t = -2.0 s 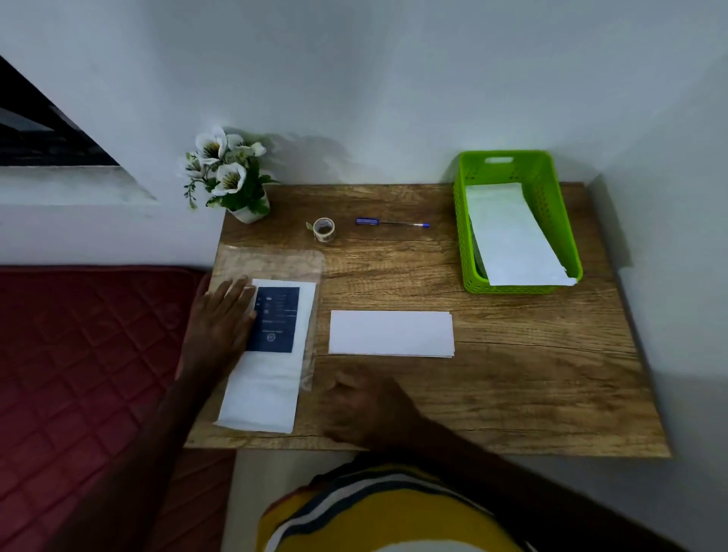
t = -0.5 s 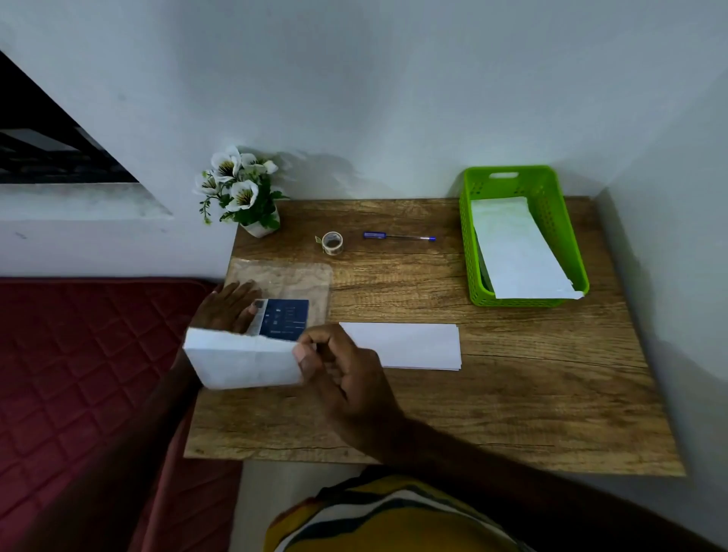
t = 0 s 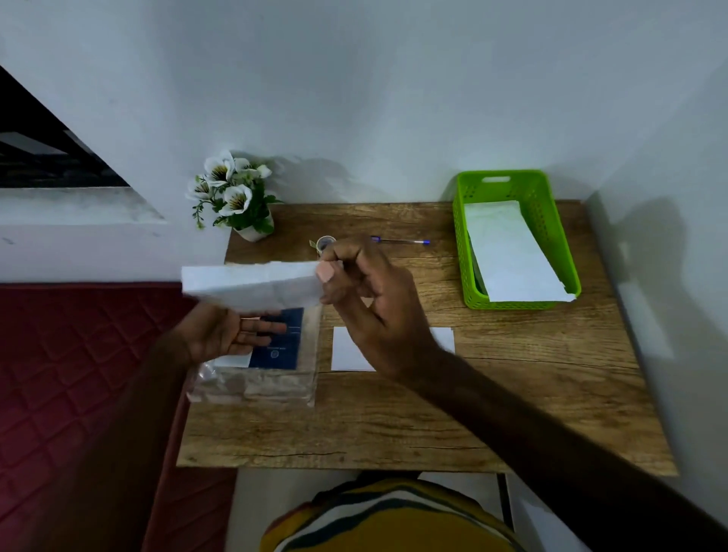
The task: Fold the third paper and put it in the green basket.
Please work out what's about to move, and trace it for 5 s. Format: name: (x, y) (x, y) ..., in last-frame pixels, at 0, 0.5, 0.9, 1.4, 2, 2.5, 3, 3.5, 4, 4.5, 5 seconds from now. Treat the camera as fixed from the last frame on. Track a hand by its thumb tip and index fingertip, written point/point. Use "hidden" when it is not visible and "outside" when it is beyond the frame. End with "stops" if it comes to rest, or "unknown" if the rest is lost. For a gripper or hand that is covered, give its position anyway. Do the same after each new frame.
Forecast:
white envelope: (255, 286) (310, 321) (309, 312) (309, 306) (310, 305) (310, 306) (309, 307) stops
folded white paper: (359, 353) (359, 353) (359, 353) (359, 353) (402, 329) (407, 332) (413, 335) (449, 329) (422, 350) (416, 340) (397, 345)
left hand: (246, 286)/(273, 319) (270, 292)/(272, 278) (251, 288)/(247, 277) (347, 355)/(342, 322) (354, 359)/(345, 320) (355, 359)/(345, 319) (352, 355)/(343, 333) (347, 356)/(340, 346) (344, 351)/(339, 347) (345, 355)/(342, 350) (351, 369)/(341, 354)
right hand: (330, 271)/(324, 270) (369, 333)/(367, 326) (384, 327)/(378, 324) (437, 334)/(450, 321) (423, 356)/(451, 349) (430, 342)/(444, 337) (446, 339)/(439, 336) (486, 343)/(479, 337) (470, 348)/(462, 343) (464, 342)/(457, 335) (439, 354)/(432, 353)

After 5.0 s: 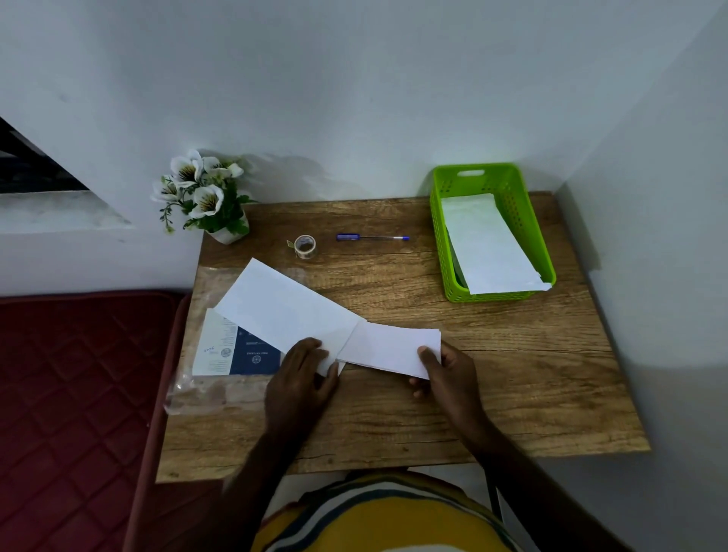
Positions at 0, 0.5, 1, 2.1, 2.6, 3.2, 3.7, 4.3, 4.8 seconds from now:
white envelope: (290, 314) (295, 318) (305, 324) stops
left hand: (335, 370)/(325, 355) (342, 368)/(335, 362) (354, 370)/(348, 365) (360, 359)/(365, 333) (360, 355)/(361, 348) (371, 376)/(378, 356) (371, 382)/(377, 358) stops
right hand: (423, 349)/(416, 348) (401, 349)/(399, 343) (389, 347)/(386, 355) (396, 346)/(393, 341) (378, 337)/(386, 338) (382, 317)/(395, 336) (386, 304)/(395, 331) (384, 306)/(392, 331) (384, 314)/(395, 330)

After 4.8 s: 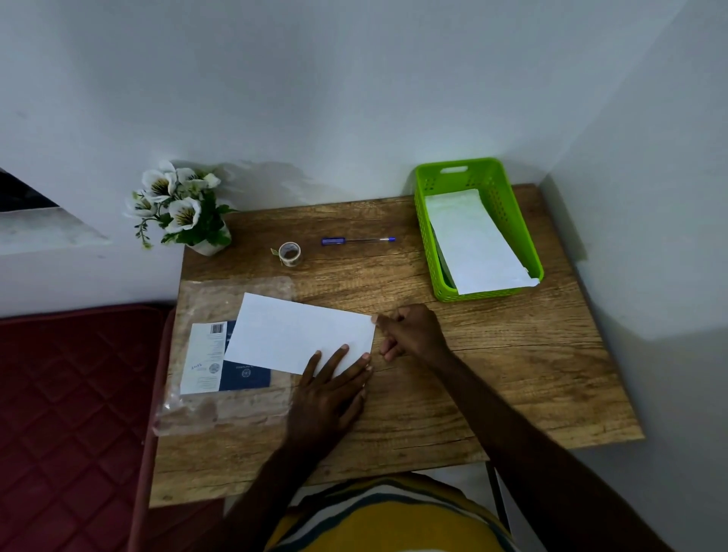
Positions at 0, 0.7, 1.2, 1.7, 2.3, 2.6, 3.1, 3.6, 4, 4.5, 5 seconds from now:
white envelope: (299, 336) (299, 339) (299, 339) (298, 341) (306, 337) (334, 328) (378, 361) (371, 361) stops
small roll of stickers: (289, 254) (289, 254) (289, 254) (289, 254) (289, 254) (289, 254) (289, 254) (289, 254) (289, 254) (291, 253) (318, 260)
left hand: (362, 390)/(369, 364) (363, 399)/(364, 379) (358, 355)/(356, 341) (375, 322)/(363, 313) (373, 282)/(372, 285) (356, 242)/(353, 245) (332, 288)/(332, 298) (330, 289)/(320, 294) (275, 251)/(265, 265) (288, 250)/(273, 261) (309, 254)/(303, 252)
right hand: (373, 319)/(385, 334) (376, 311)/(382, 334) (370, 359)/(383, 377) (365, 358)/(379, 380) (377, 316)/(372, 329) (392, 288)/(387, 292) (394, 282)/(394, 282) (388, 288)/(389, 284) stops

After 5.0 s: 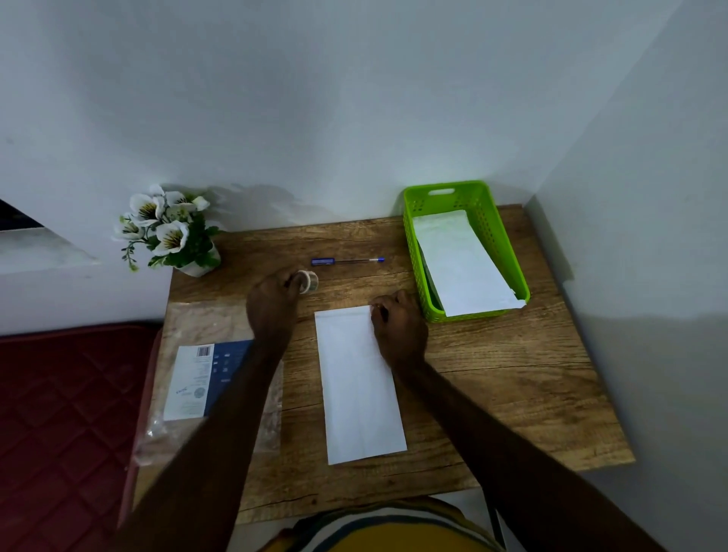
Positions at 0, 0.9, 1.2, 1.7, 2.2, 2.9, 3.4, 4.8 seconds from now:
small roll of stickers: (306, 282) (338, 325) (343, 328) (346, 322) (344, 323) (297, 274) stops
left hand: (296, 276)/(292, 274) (331, 316)/(326, 307) (335, 318)/(330, 317) (350, 319)/(346, 315) (346, 321)/(345, 310) (293, 281)/(287, 271) (346, 321)/(332, 306) (355, 311)/(354, 312)
right hand: (378, 308)/(377, 305) (352, 312)/(348, 306) (354, 316)/(350, 311) (356, 312)/(354, 306) (365, 306)/(362, 306) (370, 314)/(368, 317) (369, 316)/(368, 318) (365, 317)/(365, 321)

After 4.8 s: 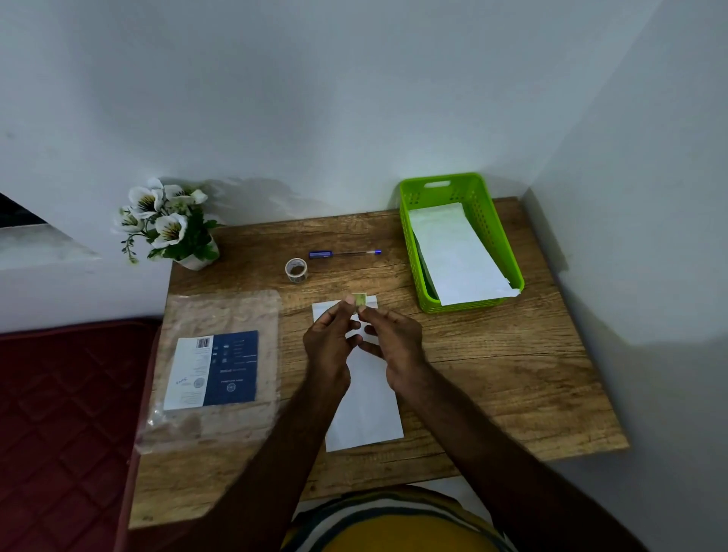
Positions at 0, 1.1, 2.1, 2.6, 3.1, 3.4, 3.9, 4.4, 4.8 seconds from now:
left hand: (352, 300)/(352, 302) (364, 298)/(364, 298) (368, 301)/(365, 305) (363, 298)/(358, 294) stops
right hand: (362, 307)/(363, 311) (372, 306)/(377, 324) (368, 303)/(373, 322) (372, 316)/(383, 331) (356, 328)/(374, 299) (359, 333)/(367, 303) (359, 341)/(374, 305) (357, 328)/(375, 297) (358, 338)/(369, 305)

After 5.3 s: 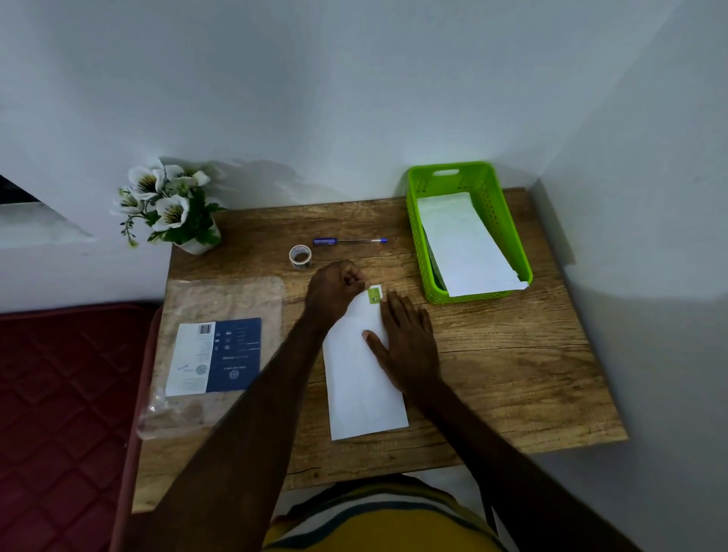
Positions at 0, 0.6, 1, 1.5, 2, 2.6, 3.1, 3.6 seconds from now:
white envelope: (361, 362) (361, 362) (361, 362) (358, 353) (354, 344) (372, 322) (499, 178) (464, 233)
small green sticker: (374, 295) (374, 295) (374, 295) (376, 289) (375, 277) (378, 247) hidden hidden
left hand: (367, 284)/(364, 284) (341, 288)/(332, 282) (345, 291)/(327, 287) (345, 285)/(342, 285) (337, 268)/(337, 270) (324, 251)/(334, 256) (315, 256)/(338, 261) (316, 264)/(339, 274)
right hand: (370, 328)/(387, 297) (365, 329)/(387, 305) (366, 329)/(389, 301) (373, 328)/(393, 298) (383, 382)/(379, 374) (414, 352)/(412, 342) (522, 237)/(518, 215) (449, 261)/(455, 266)

